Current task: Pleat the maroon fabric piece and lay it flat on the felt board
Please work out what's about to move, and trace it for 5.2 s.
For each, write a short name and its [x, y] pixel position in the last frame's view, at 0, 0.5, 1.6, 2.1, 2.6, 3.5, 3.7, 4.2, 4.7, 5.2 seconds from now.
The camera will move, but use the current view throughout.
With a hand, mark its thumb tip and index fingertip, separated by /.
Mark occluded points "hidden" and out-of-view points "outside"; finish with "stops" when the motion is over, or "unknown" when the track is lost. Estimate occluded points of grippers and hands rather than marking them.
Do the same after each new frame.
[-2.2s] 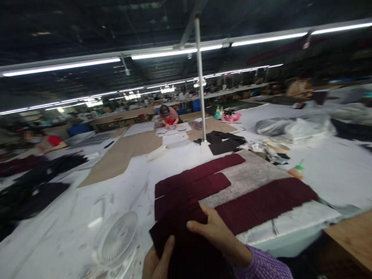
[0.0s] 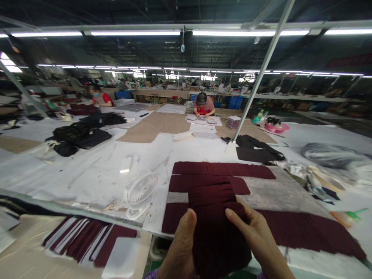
stack of maroon fabric pieces: [216, 228] [219, 230] [214, 226] [213, 225] [213, 223] [206, 219] [207, 219] [212, 225] [211, 223] [210, 223]
left hand: [193, 207]/[208, 200] [211, 216]/[211, 200] [208, 211]/[209, 200] [208, 211]/[209, 201] [205, 209]/[205, 197] [182, 193]/[196, 188] [183, 194]/[198, 190] [204, 211]/[206, 198] [187, 197]/[197, 190] [184, 196]/[197, 187]
right hand: [224, 208]/[221, 205] [226, 214]/[228, 203] [224, 215]/[219, 215] [223, 215]/[219, 210] [223, 209]/[223, 196] [217, 210]/[212, 204] [216, 210]/[212, 203] [221, 210]/[221, 194] [218, 213]/[214, 203] [217, 209]/[216, 211]

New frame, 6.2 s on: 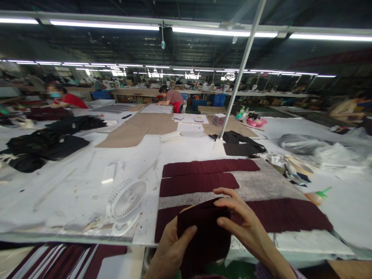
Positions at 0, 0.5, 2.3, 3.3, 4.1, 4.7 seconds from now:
stack of maroon fabric pieces: [203, 235] [202, 227] [206, 232] [205, 229] [203, 232] [204, 233]
left hand: [198, 222]/[200, 205] [189, 211]/[190, 197] [177, 214]/[186, 205] [197, 225]/[199, 206] [191, 217]/[195, 204] [176, 212]/[182, 211]
right hand: [218, 217]/[214, 207] [213, 232]/[203, 214] [218, 220]/[212, 210] [211, 219]/[213, 225] [211, 226]/[206, 218] [215, 231]/[208, 227]

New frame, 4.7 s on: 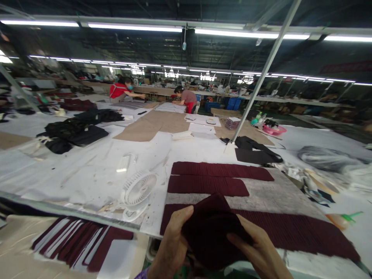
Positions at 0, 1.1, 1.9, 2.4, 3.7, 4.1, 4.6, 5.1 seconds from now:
stack of maroon fabric pieces: [215, 231] [219, 242] [218, 227] [213, 226] [222, 242] [221, 243] [219, 243] [217, 244]
left hand: [189, 207]/[194, 207] [177, 190]/[181, 187] [187, 200]/[198, 200] [204, 214]/[210, 206] [211, 234]/[221, 232] [210, 234]/[219, 236] [209, 232]/[219, 232] [208, 237]/[217, 240]
right hand: [227, 232]/[219, 227] [232, 247]/[230, 249] [224, 219]/[218, 205] [231, 220]/[227, 213] [234, 236]/[231, 232] [237, 238]/[227, 231] [235, 239]/[224, 230] [230, 239]/[228, 234]

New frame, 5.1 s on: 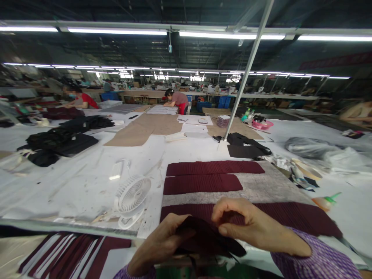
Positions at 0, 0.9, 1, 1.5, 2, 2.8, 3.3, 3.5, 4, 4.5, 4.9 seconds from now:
stack of maroon fabric pieces: [206, 237] [204, 239] [201, 233] [199, 220] [207, 224] [208, 225] [211, 225] [209, 226] [212, 218] [253, 192] [258, 191]
left hand: [198, 231]/[208, 234] [200, 238]/[207, 236] [194, 229]/[201, 218] [193, 208]/[197, 207] [180, 202]/[193, 199] [174, 200]/[185, 188] [204, 224]/[200, 199] [202, 219]/[201, 201] [206, 209]/[201, 194] [189, 198]/[181, 195] [184, 203]/[173, 201]
right hand: [218, 230]/[216, 226] [212, 233]/[194, 229] [215, 225]/[200, 224] [216, 219]/[210, 217] [215, 210]/[210, 206] [216, 212]/[210, 208] [215, 210]/[208, 207] [214, 209]/[208, 206] [219, 203]/[215, 201] [257, 185]/[256, 188] [255, 183]/[258, 186]

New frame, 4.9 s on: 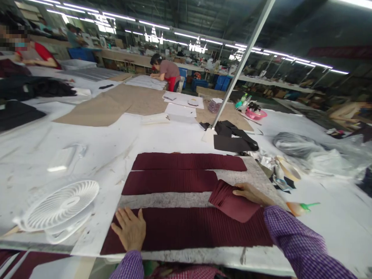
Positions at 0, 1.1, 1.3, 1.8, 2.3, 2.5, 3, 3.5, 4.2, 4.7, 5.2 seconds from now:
stack of maroon fabric pieces: [234, 201] [220, 180] stops
left hand: [142, 211]/[127, 207] [143, 208]/[131, 202] stops
right hand: [233, 191]/[235, 195] [209, 172]/[210, 172] [210, 173]/[210, 172] [211, 171]/[213, 168] [221, 172]/[221, 171] [223, 175]/[223, 173] [223, 176]/[223, 175] stops

